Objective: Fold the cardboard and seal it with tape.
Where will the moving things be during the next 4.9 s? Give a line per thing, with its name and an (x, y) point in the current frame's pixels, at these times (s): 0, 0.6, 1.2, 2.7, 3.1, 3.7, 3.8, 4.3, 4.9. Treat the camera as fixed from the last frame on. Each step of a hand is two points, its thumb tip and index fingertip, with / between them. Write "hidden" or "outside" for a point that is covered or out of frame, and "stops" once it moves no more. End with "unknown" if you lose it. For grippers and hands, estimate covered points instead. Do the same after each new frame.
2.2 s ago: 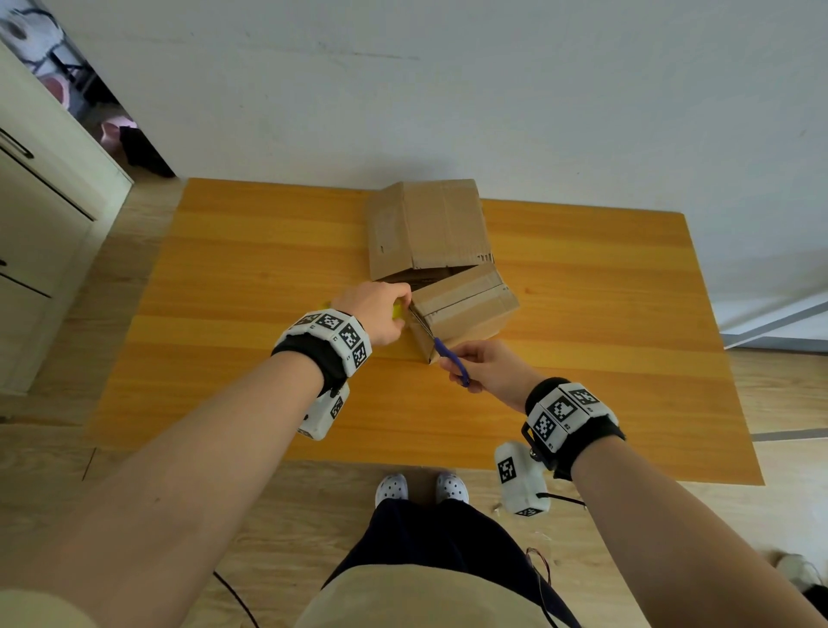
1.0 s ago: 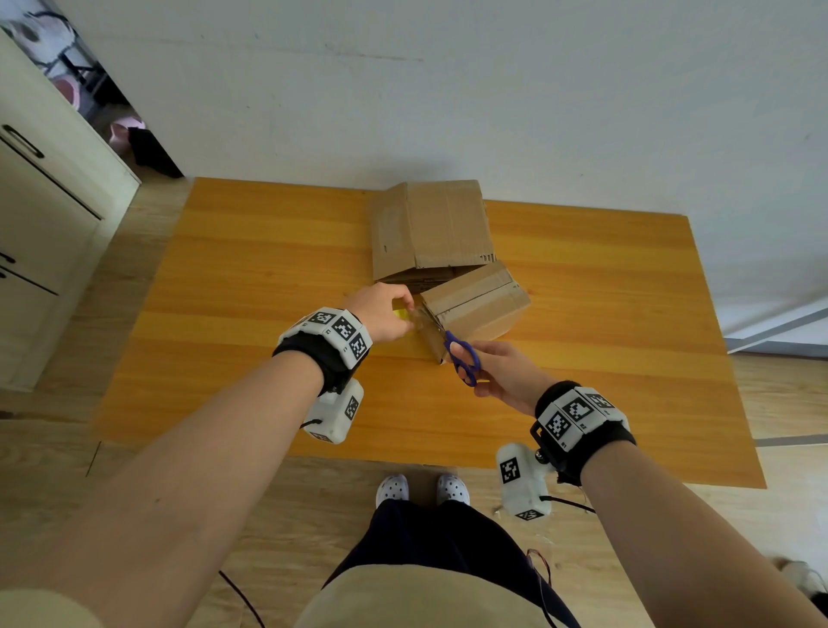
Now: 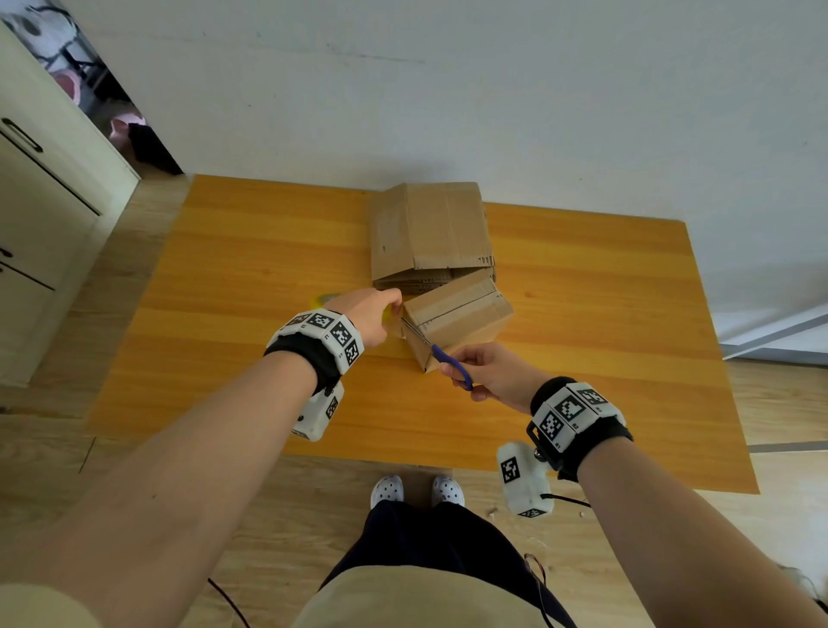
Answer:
blue-handled scissors: (442, 357) (460, 348) (458, 352) (454, 364) (449, 394) (448, 383) stops
yellow tape roll: (362, 313) (356, 316) (377, 325) (384, 345) stops
small brown cardboard box: (457, 317) (475, 310) (475, 310) (475, 310) (475, 310) (478, 306) (479, 306) (475, 308) (468, 305)
left hand: (376, 323)/(396, 314) (368, 321)/(372, 311) (393, 330)/(387, 315) (398, 329)/(429, 290) (395, 314)/(434, 293) (423, 307)/(438, 295) (440, 310)/(439, 297) (445, 337)/(443, 285) (433, 324)/(444, 287)
right hand: (439, 370)/(441, 374) (454, 360)/(455, 364) (452, 364)/(451, 367) (442, 373)/(446, 372) (440, 406)/(462, 417) (468, 391)/(470, 389) (467, 391)/(469, 388) (461, 393)/(464, 376) (467, 397)/(462, 396)

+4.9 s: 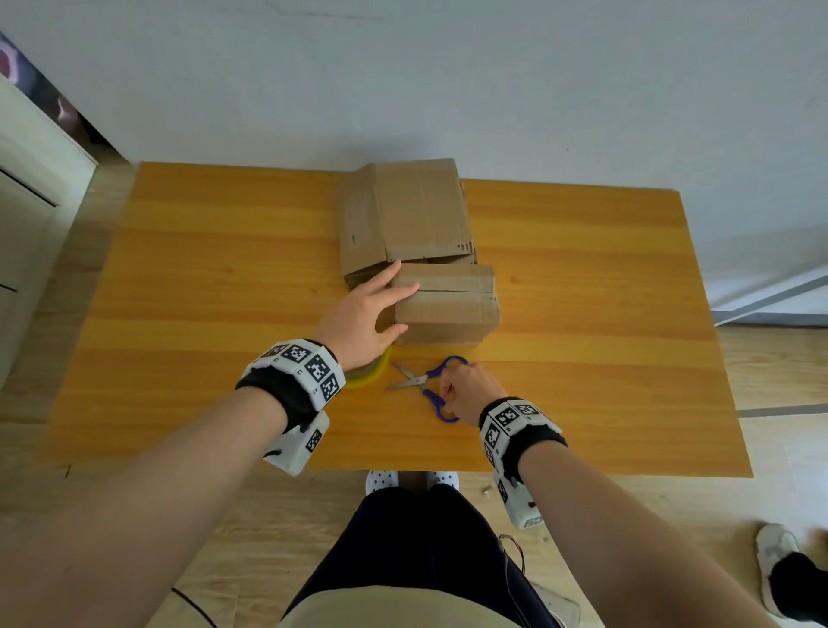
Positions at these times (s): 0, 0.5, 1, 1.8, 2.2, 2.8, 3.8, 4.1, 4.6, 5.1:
small brown cardboard box: (445, 303) (442, 300) (437, 301) (441, 302) (437, 304) (460, 321) (453, 304) (465, 291) (546, 255) (635, 205)
left hand: (408, 325)/(419, 283) (407, 311)/(405, 266) (418, 312)/(409, 268) (405, 279)/(387, 270) (380, 273)/(386, 297) (404, 289)/(421, 287) (405, 261)/(420, 262) (419, 263)/(424, 256) (511, 235)/(510, 233) (619, 195)/(610, 185)
right hand: (450, 396)/(445, 395) (443, 323)/(444, 308) (452, 311)/(465, 270) (471, 282)/(491, 271) (491, 268)/(481, 302) (516, 288)/(509, 311) (525, 273)/(506, 276) (529, 285)/(526, 271) (617, 249)/(605, 235) (705, 204)/(694, 192)

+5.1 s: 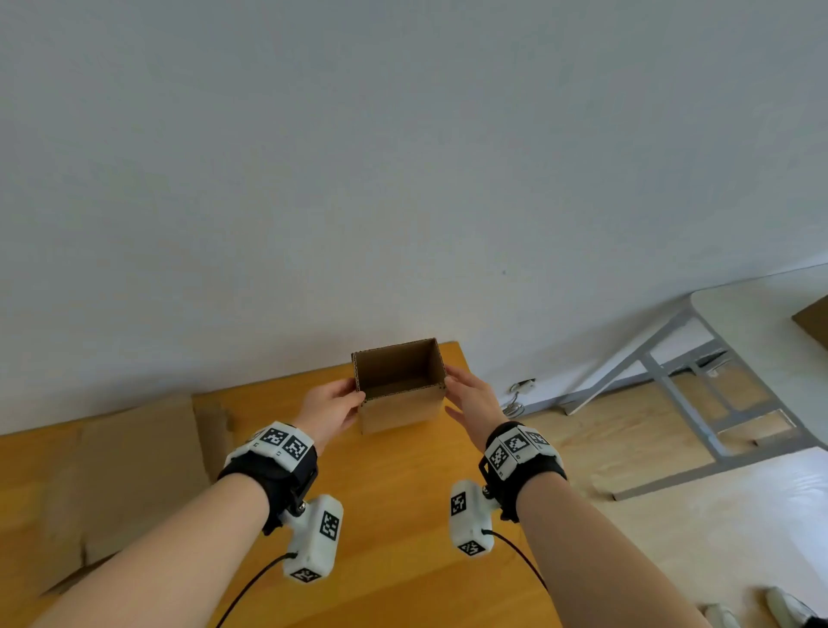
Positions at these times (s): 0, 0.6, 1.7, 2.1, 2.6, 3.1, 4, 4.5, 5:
small brown cardboard box: (400, 385) (418, 366) stops
small brown folding cardboard box: (127, 482) (127, 482) (127, 482) (128, 483) (131, 501) (235, 556) (237, 563) (226, 565) (219, 582)
left hand: (362, 397)/(361, 379) (379, 378)/(372, 353) (41, 526)/(53, 484) (70, 530)/(56, 511) (65, 560)/(45, 532) (152, 612)/(137, 607) (161, 617)/(169, 594) (140, 612)/(154, 574) (124, 599)/(157, 582)
right hand: (447, 381)/(442, 365) (457, 350)/(461, 335) (172, 475)/(194, 446) (166, 483)/(212, 437) (180, 507)/(235, 442) (289, 557)/(311, 521) (285, 580)/(302, 543) (292, 574)/(291, 547) (293, 546)/(297, 547)

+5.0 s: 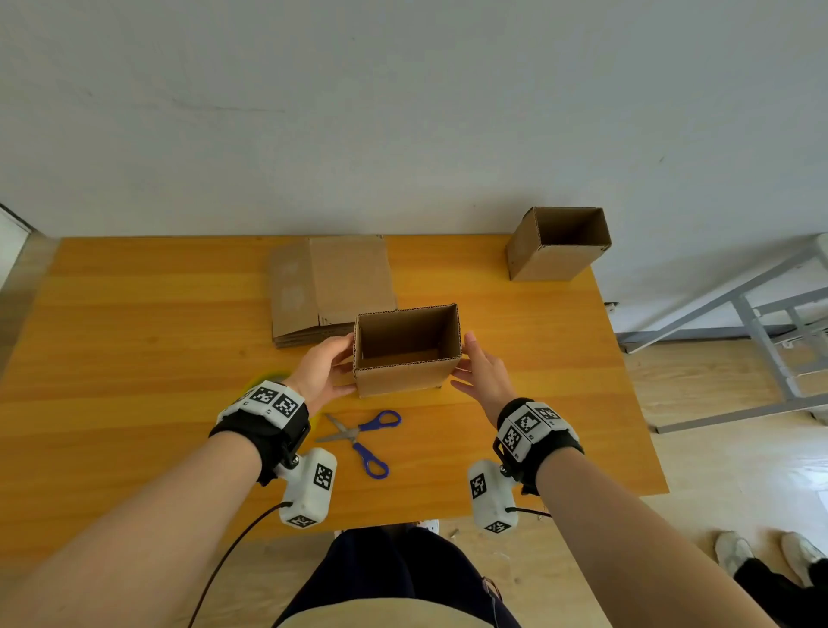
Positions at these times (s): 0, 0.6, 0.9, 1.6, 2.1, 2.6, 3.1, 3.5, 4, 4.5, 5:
yellow tape roll: (276, 403) (276, 403) (276, 403) (276, 403) (276, 403) (276, 403) (282, 408) (278, 408) (294, 385) (317, 351) (342, 342)
left hand: (351, 338)/(364, 339) (368, 339)/(369, 329) (370, 357)/(363, 317) (368, 344)/(382, 324) (392, 369)/(388, 327) (380, 346)/(386, 327) (312, 398)/(315, 376) (299, 443)/(319, 396) (310, 386)/(324, 358) (344, 341)/(350, 332) (388, 326)/(399, 324)
right hand: (467, 334)/(455, 346) (444, 335)/(444, 341) (444, 350)/(447, 333) (446, 351)/(434, 329) (449, 330)/(434, 321) (395, 384)/(392, 339) (403, 368)/(390, 333) (404, 371)/(392, 336) (403, 369)/(390, 336) (405, 370)/(388, 337) (398, 332)/(390, 312)

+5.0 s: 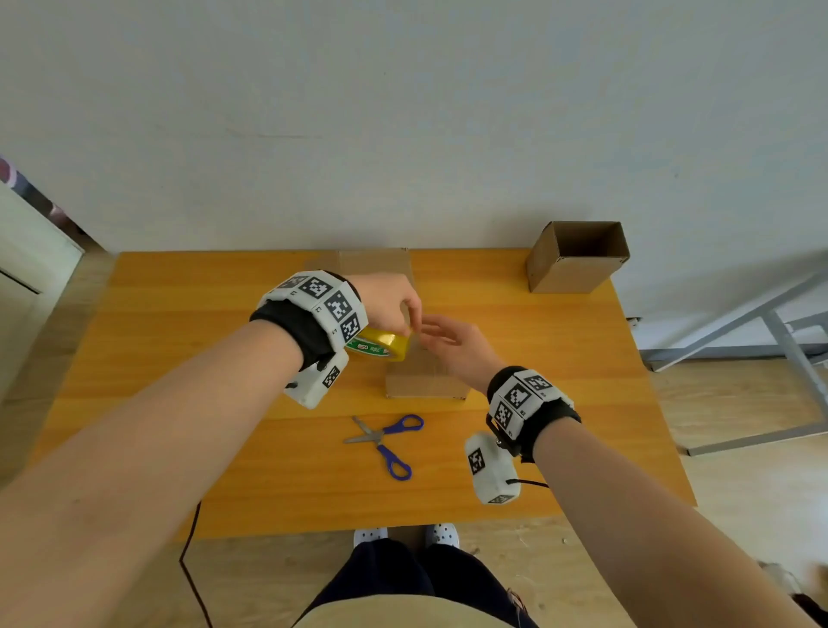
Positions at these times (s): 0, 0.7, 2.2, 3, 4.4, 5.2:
yellow tape roll: (371, 341) (382, 333) (378, 324) (401, 314) (429, 314) (438, 319)
left hand: (414, 327)/(423, 326) (424, 317)/(419, 306) (372, 345)/(363, 328) (383, 313)/(383, 305) (392, 318)/(388, 309) (400, 320)/(393, 318)
right hand: (422, 334)/(414, 317) (421, 317)/(419, 322) (427, 329)/(438, 325) (446, 334)/(457, 323) (495, 344)/(490, 343) (495, 355)/(495, 357)

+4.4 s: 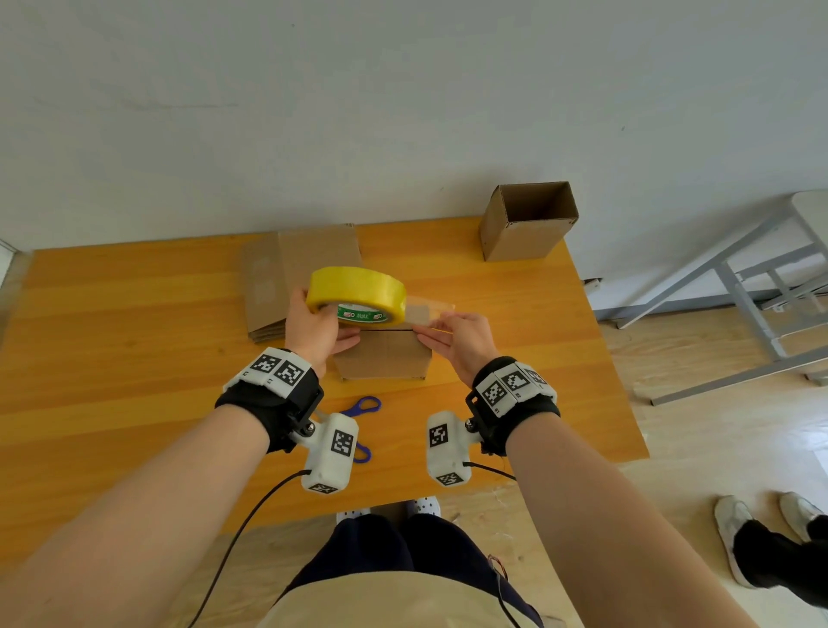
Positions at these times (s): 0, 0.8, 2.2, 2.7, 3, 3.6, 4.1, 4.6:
yellow tape roll: (356, 295) (365, 300) (372, 304) (375, 303) (343, 296) (294, 312) (299, 318) (306, 323)
left hand: (332, 301)/(328, 291) (342, 303)/(336, 301) (354, 308)/(353, 306) (355, 304)/(354, 309) (317, 291)/(317, 273) (267, 316)/(266, 293) (274, 323)/(270, 304) (295, 328)/(288, 304)
right hand: (444, 319)/(437, 319) (445, 330)/(444, 332) (441, 346)/(436, 306) (393, 365)/(416, 304) (396, 365)/(415, 301) (393, 363)/(412, 300) (395, 364)/(416, 302) (335, 369)/(348, 299)

